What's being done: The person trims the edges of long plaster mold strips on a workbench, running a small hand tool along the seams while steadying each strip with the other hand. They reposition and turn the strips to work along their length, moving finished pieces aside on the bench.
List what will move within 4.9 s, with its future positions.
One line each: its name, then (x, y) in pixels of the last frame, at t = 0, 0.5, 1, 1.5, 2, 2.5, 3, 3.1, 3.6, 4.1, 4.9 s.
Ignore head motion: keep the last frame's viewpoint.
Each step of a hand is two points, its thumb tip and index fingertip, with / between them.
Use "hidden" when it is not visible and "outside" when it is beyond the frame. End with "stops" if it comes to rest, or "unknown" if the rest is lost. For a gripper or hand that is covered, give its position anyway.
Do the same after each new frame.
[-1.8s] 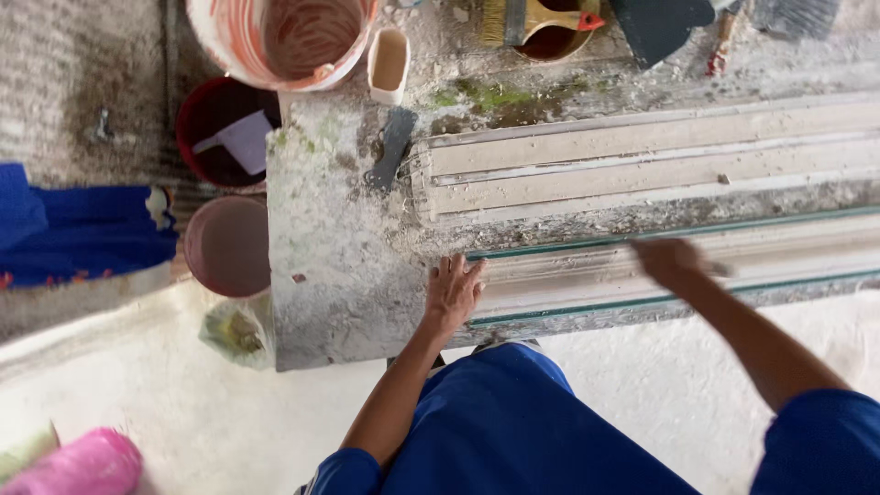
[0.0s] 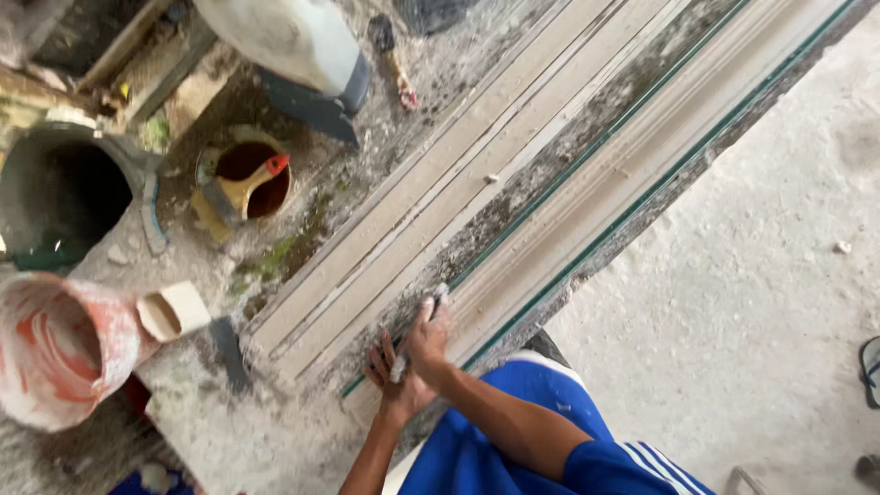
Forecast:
small metal hand scraper: (417, 334) (642, 118) (730, 21) (650, 96) outside (750, 0) outside outside outside outside outside
left hand: (439, 389)/(410, 341) (544, 282)/(510, 230) (600, 234)/(567, 186) (619, 218)/(583, 165) (774, 67)/(749, 2) (765, 80)/(722, 34) outside outside outside outside outside
right hand: (430, 299)/(445, 288) (648, 64)/(640, 78) outside/(718, 2) (665, 45)/(654, 61) outside outside outside outside outside outside outside

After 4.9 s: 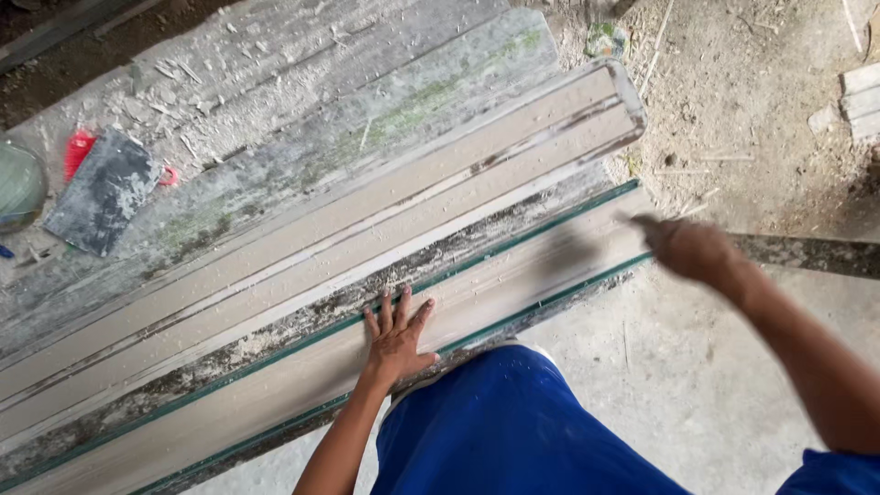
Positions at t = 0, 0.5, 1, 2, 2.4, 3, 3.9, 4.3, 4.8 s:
small metal hand scraper: (649, 227) (592, 293) (575, 290) (233, 418) (398, 327) (509, 261) (108, 416) outside outside
left hand: (434, 362)/(429, 302) (436, 358)/(431, 297) (415, 368)/(386, 332) (236, 471)/(210, 467) (269, 433)/(244, 427) (328, 393)/(309, 387) outside outside outside
right hand: (649, 246)/(634, 217) (613, 302)/(583, 282) (578, 305)/(562, 287) (246, 429)/(230, 409) (414, 332)/(409, 318) (523, 263)/(512, 256) (101, 423)/(121, 402) outside outside

